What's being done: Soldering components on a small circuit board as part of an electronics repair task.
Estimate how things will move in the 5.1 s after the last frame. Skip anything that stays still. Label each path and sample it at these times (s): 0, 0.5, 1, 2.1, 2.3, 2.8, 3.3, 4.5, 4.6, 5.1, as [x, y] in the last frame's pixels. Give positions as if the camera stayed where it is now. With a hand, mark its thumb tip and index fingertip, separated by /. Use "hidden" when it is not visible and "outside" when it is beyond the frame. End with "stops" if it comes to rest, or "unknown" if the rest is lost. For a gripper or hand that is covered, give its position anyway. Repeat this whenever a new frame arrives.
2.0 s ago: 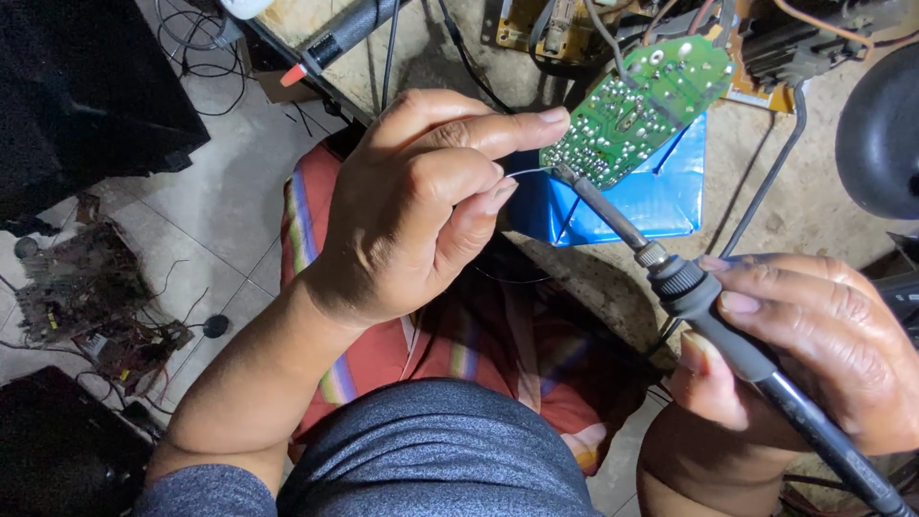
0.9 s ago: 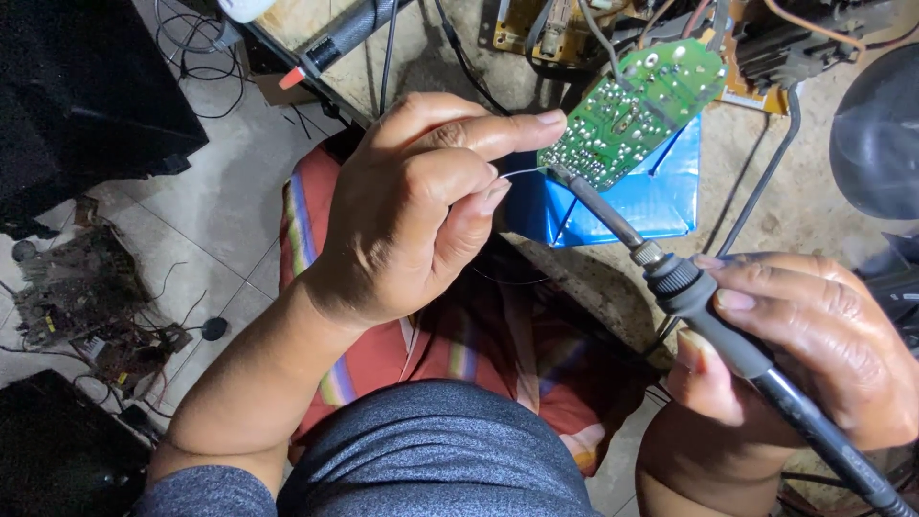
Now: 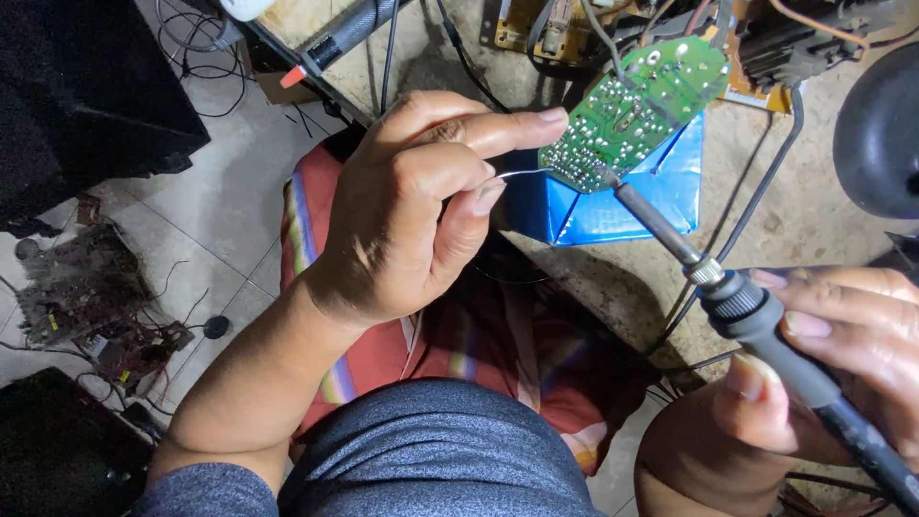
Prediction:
soldering iron with grey grip: [742, 307] [717, 300] [689, 291] [701, 295] [696, 292] [692, 294] [700, 296] outside [918, 270] [787, 275]
thin solder wire: [514, 172] [519, 174] [526, 173] [526, 175] [529, 176] [528, 176] [531, 179] [540, 173] [547, 168] [585, 126]
small green circuit board: [630, 112] [636, 112] [635, 111] [634, 113] [634, 113] [633, 113] [634, 114] [643, 115] [640, 116] [650, 119]
left hand: [479, 193]/[483, 193] [487, 192]/[490, 186] [492, 198]/[497, 187] [492, 199]/[499, 186] [497, 198]/[499, 185] [494, 196]/[500, 186] [505, 194]/[501, 184] [513, 185]/[504, 173] [527, 177]/[511, 171] [555, 152]/[540, 132]
right hand: [747, 367]/[804, 336] [722, 353]/[775, 321] [697, 322]/[739, 307] [712, 340]/[760, 314] [699, 330]/[751, 307] [699, 328]/[746, 306] [711, 336]/[760, 311] outside/[907, 296] [903, 349]/[845, 303] [777, 323]/[851, 295]

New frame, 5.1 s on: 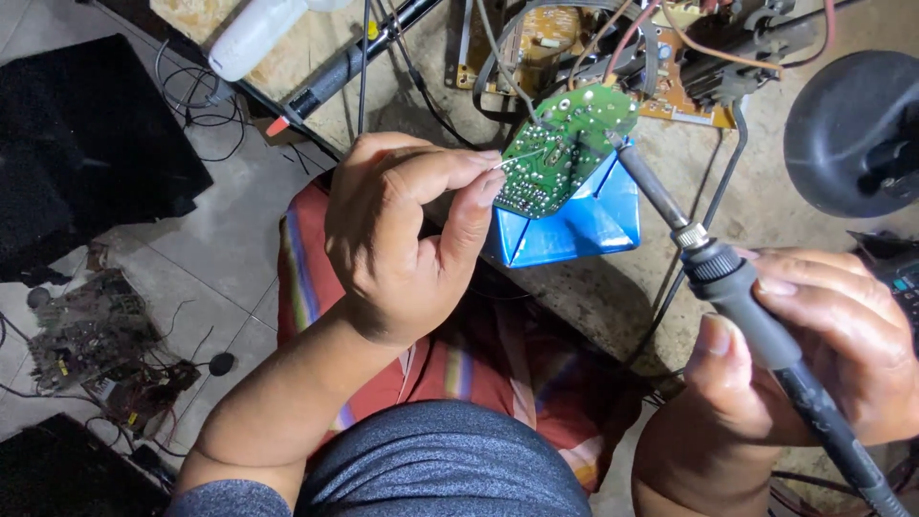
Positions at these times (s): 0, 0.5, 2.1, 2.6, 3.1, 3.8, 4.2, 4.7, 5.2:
soldering iron with grey grip: [721, 276] [685, 270] [883, 284] hidden hidden [898, 251] [895, 247] [898, 246] [706, 308]
thin solder wire: [513, 158] [523, 150] [500, 171] [479, 198] [472, 199] [476, 200] [487, 196] [485, 190] [511, 164]
left hand: [488, 182]/[476, 165] [506, 171]/[484, 157] [476, 188]/[470, 178] [454, 211]/[446, 209] [449, 218]/[438, 213] [452, 213]/[443, 209] [460, 208]/[452, 205] [460, 203]/[451, 200] [478, 184]/[468, 174]
right hand: [715, 321]/[779, 290] [684, 309]/[738, 280] [869, 352]/[874, 304] unknown

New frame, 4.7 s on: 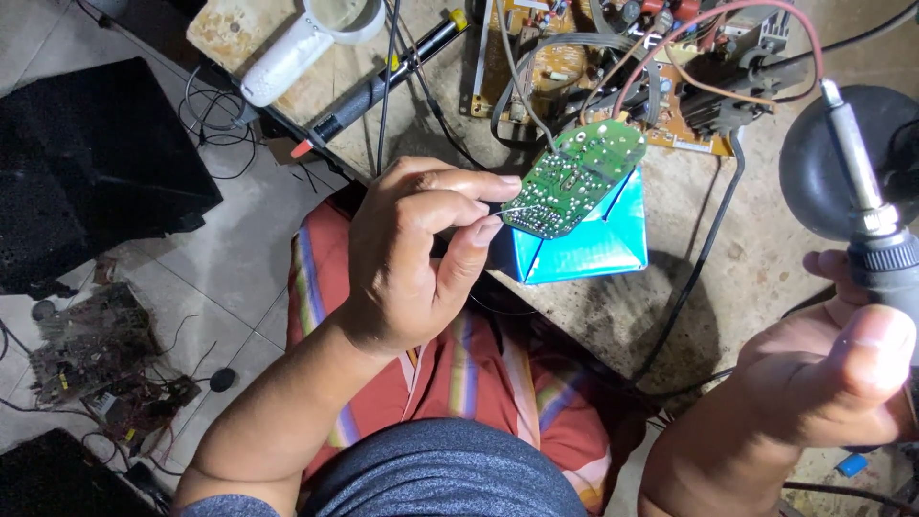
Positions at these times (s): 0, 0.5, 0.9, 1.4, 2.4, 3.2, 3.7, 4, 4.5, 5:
soldering iron with grey grip: [890, 269] [712, 324] [651, 311] [659, 301] [654, 293] [654, 294] [661, 301] [655, 301] [650, 294] [651, 294]
thin solder wire: [507, 211] [531, 188] [529, 183] stops
left hand: [484, 222]/[475, 220] [500, 206]/[491, 196] [506, 201]/[488, 193] [509, 194]/[495, 185] [514, 193]/[500, 185] [519, 192]/[504, 186] [514, 193]/[499, 182] [516, 196]/[502, 186] stops
right hand: [871, 329]/[830, 309] [705, 379]/[769, 350] [645, 347]/[697, 327] [649, 335]/[700, 316] [645, 336]/[697, 308] [648, 337]/[697, 309] [656, 338]/[704, 316] [650, 339]/[700, 313] [645, 335]/[692, 309] [645, 334]/[693, 308]

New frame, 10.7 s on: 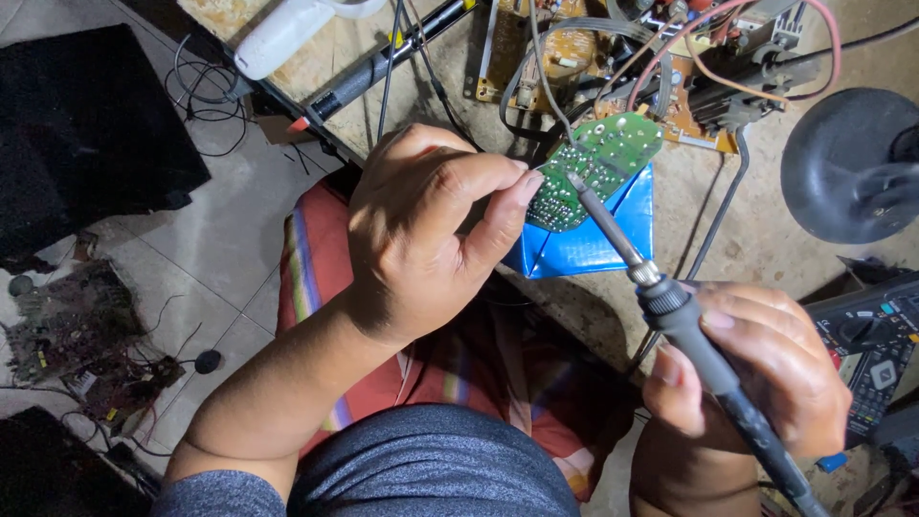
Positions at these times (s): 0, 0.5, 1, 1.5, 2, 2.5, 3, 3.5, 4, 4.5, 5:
soldering iron with grey grip: [669, 309] [877, 288] [759, 289] [682, 296] [672, 291] stops
thin solder wire: [543, 167] [524, 184] [542, 202] [549, 192] [551, 189] [555, 189] [558, 190] [550, 193] [542, 196] [533, 199] [516, 199]
small green circuit board: [590, 171] [591, 162] [597, 156] [598, 153] [597, 153] [595, 155] [596, 155] [585, 156] stops
left hand: [528, 180]/[516, 177] [514, 193]/[506, 177] [529, 210]/[519, 198] [544, 197]/[533, 191] [548, 193]/[538, 185] [551, 191]/[542, 188] [553, 191]/[547, 189] [474, 196]/[515, 174] [513, 218]/[521, 200] [511, 216]/[520, 198] [495, 212]/[497, 205]
right hand: [670, 347]/[717, 318] [880, 369]/[822, 337] [772, 336]/[806, 306] [692, 328]/[735, 302] [684, 321]/[724, 294] stops

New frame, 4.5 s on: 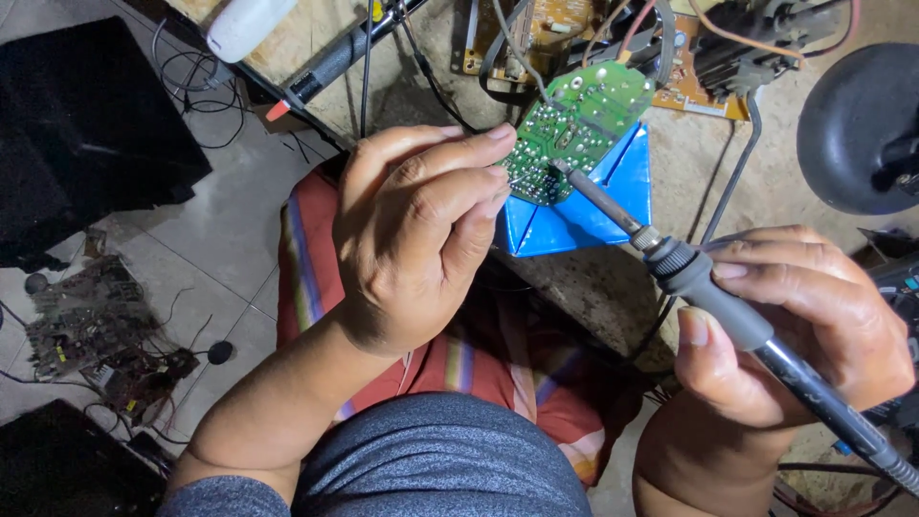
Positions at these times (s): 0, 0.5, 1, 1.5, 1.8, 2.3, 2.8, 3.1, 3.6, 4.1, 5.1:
soldering iron with grey grip: [679, 269] [681, 270] [662, 261] [667, 258] [667, 258] [664, 257] [745, 274] [792, 258] [912, 195] outside [726, 249]
thin solder wire: [514, 180] [496, 180] [506, 170] [509, 171] [508, 171] [509, 171] [508, 176] [518, 187] [505, 214] [543, 267] [536, 186]
small green circuit board: [576, 131] [574, 132] [573, 131] [574, 131] [572, 133] [571, 133] [577, 133] [580, 140] [595, 147] [595, 147] [578, 132]
left hand: [490, 199]/[501, 179] [473, 196]/[476, 187] [482, 197]/[484, 181] [483, 194]/[494, 178] [485, 194]/[496, 178] [486, 189]/[497, 179] [485, 193]/[485, 179] [493, 206]/[495, 186] [475, 218]/[480, 197] [529, 269]/[519, 249] [514, 202]/[505, 190]
right hand: [688, 310]/[738, 274] [686, 312]/[738, 273] [668, 301]/[712, 263] [671, 299]/[715, 263] [675, 300]/[717, 265] [672, 299]/[713, 264] [746, 323]/[805, 287] [807, 314]/[851, 273] [896, 293]/[877, 245] outside/[902, 219] [776, 285]/[799, 255]

